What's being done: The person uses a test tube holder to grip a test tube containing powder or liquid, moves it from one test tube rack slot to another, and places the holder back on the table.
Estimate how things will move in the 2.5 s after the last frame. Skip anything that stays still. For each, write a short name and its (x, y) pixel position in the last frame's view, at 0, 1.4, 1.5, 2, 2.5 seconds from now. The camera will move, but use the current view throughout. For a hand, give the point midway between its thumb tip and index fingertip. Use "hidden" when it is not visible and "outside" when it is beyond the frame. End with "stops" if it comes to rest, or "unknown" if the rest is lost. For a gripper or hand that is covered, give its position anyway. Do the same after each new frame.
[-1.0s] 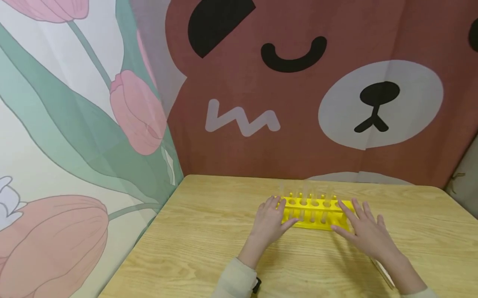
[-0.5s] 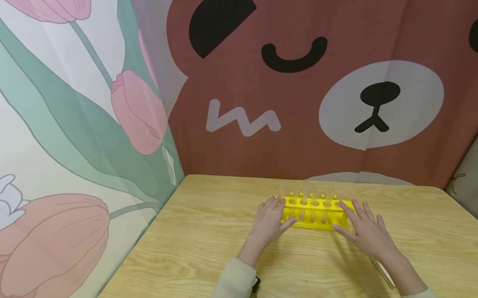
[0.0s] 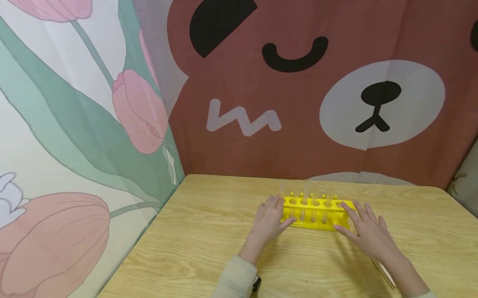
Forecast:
right hand: (340, 215) (341, 218) (341, 219) (349, 224) (355, 227)

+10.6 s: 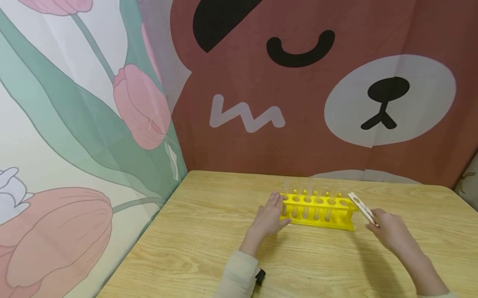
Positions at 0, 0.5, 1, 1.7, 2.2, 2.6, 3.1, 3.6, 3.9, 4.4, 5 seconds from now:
wooden test tube holder: (367, 214) (366, 210) (363, 209) (360, 210) (359, 209) (357, 210) (358, 210) (359, 210) (357, 209) (355, 207) (353, 206)
right hand: (372, 220) (371, 219) (368, 216) (366, 217) (365, 216) (364, 216) (365, 217) (367, 216) (365, 215) (363, 214) (361, 213)

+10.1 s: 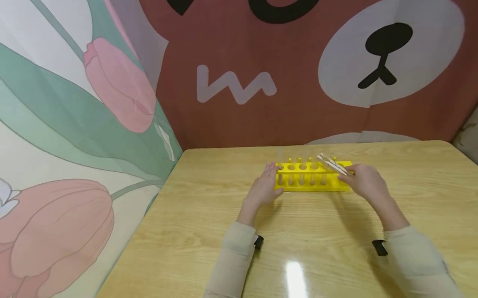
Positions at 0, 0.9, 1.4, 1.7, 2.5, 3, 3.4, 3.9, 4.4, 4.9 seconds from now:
wooden test tube holder: (339, 169) (341, 167) (342, 164) (343, 162) (347, 159) (350, 159) (352, 158) (353, 158) (354, 156) (357, 156)
clear test tube: (326, 166) (327, 164) (328, 160) (329, 157) (332, 154) (334, 154) (335, 152) (336, 151) (337, 149) (339, 147)
right hand: (343, 175) (346, 176) (347, 173) (348, 170) (351, 167) (354, 167) (356, 166) (357, 165) (358, 165) (361, 164)

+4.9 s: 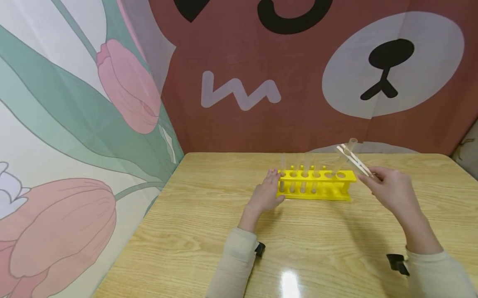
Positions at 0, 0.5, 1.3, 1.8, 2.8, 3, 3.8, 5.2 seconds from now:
wooden test tube holder: (360, 165) (365, 167) (370, 166) (368, 168) (365, 170) (365, 170) (363, 171) hidden
clear test tube: (343, 156) (349, 158) (352, 158) (351, 160) (349, 161) (349, 162) (348, 164) hidden

